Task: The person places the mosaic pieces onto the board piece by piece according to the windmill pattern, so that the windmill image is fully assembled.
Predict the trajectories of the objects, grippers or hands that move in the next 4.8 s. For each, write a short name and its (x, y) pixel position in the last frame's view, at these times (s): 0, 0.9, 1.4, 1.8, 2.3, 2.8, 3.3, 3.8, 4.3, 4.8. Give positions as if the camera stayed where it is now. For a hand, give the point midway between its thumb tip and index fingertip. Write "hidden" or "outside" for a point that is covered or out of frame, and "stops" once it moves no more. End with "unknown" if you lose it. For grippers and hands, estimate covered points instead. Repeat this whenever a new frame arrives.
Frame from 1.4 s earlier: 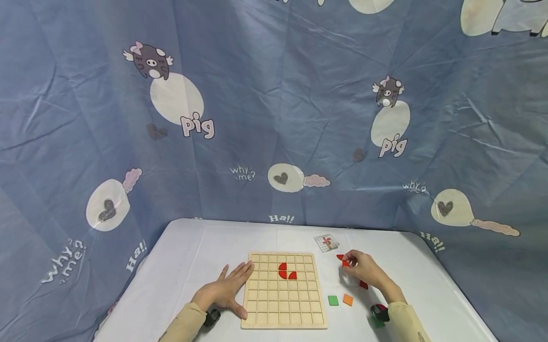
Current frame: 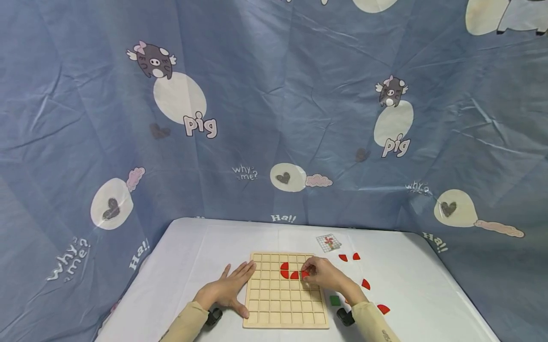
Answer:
right hand: (297, 276) (296, 276) (296, 276) (298, 273) (320, 256) (333, 256) (338, 256) (337, 258) stops

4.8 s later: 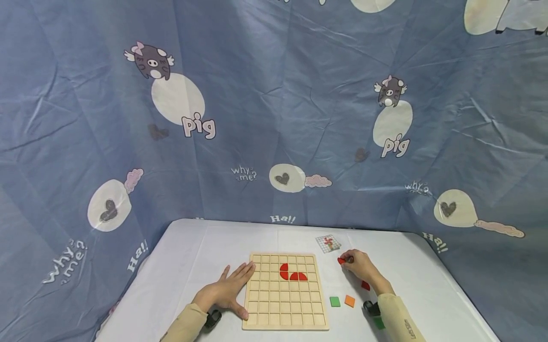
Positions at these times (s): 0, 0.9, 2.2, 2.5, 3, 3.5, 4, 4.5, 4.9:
red quarter-circle mosaic piece: (342, 260) (341, 261) (311, 263) (300, 268) (284, 278) (276, 282) stops
right hand: (336, 262) (335, 264) (305, 265) (295, 270) (278, 280) (270, 284) stops

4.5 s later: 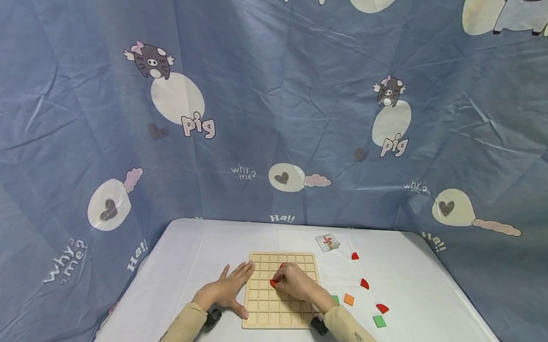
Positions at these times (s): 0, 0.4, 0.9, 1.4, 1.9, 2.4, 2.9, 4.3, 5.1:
red quarter-circle mosaic piece: (365, 284) (365, 284) (365, 284) (365, 284) (365, 284) (365, 284) (365, 282) (360, 282) (352, 279)
right hand: (269, 283) (268, 283) (282, 276) (317, 270) (353, 274) (362, 280) (356, 283) (352, 285) (345, 281)

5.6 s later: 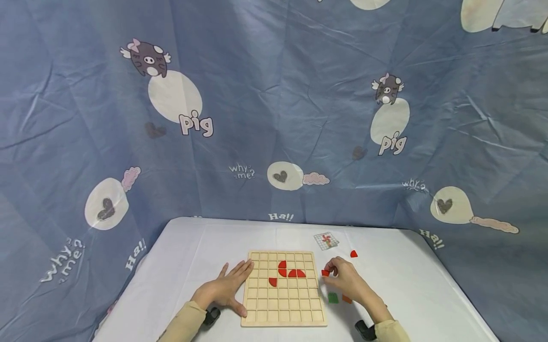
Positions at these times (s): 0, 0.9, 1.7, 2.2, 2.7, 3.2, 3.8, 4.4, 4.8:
red quarter-circle mosaic piece: (325, 273) (284, 280) stops
right hand: (318, 275) (277, 283) (274, 283) (273, 282) (270, 283) (275, 279) (318, 284) (366, 297) (380, 309)

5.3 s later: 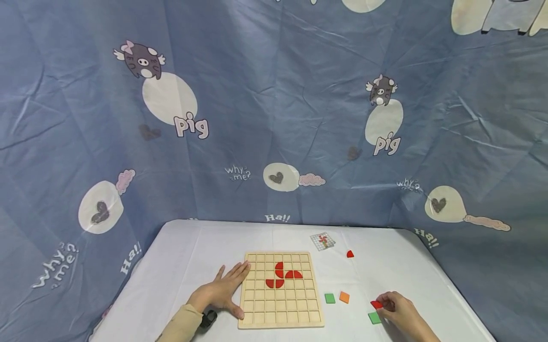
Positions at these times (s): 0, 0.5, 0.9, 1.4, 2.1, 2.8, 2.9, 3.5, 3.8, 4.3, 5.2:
red quarter-circle mosaic piece: (377, 304) (375, 300) (373, 292) (372, 292) (368, 285) (326, 275) (321, 275) (293, 284) (290, 286) stops
right hand: (371, 307) (370, 304) (367, 297) (363, 294) (359, 289) (318, 276) (314, 276) (285, 286) (282, 287) (282, 286) (278, 289)

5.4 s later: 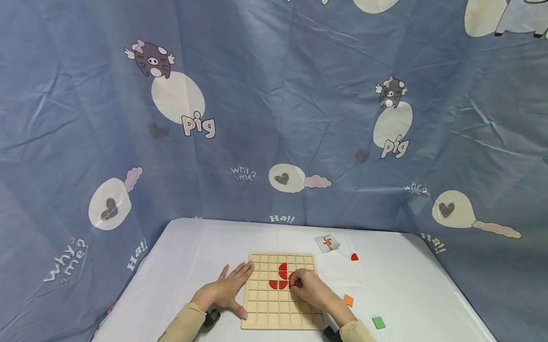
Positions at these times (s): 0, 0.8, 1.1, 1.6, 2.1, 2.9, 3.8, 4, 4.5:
right hand: (286, 287) (319, 265) (337, 259) (348, 255) (351, 259) stops

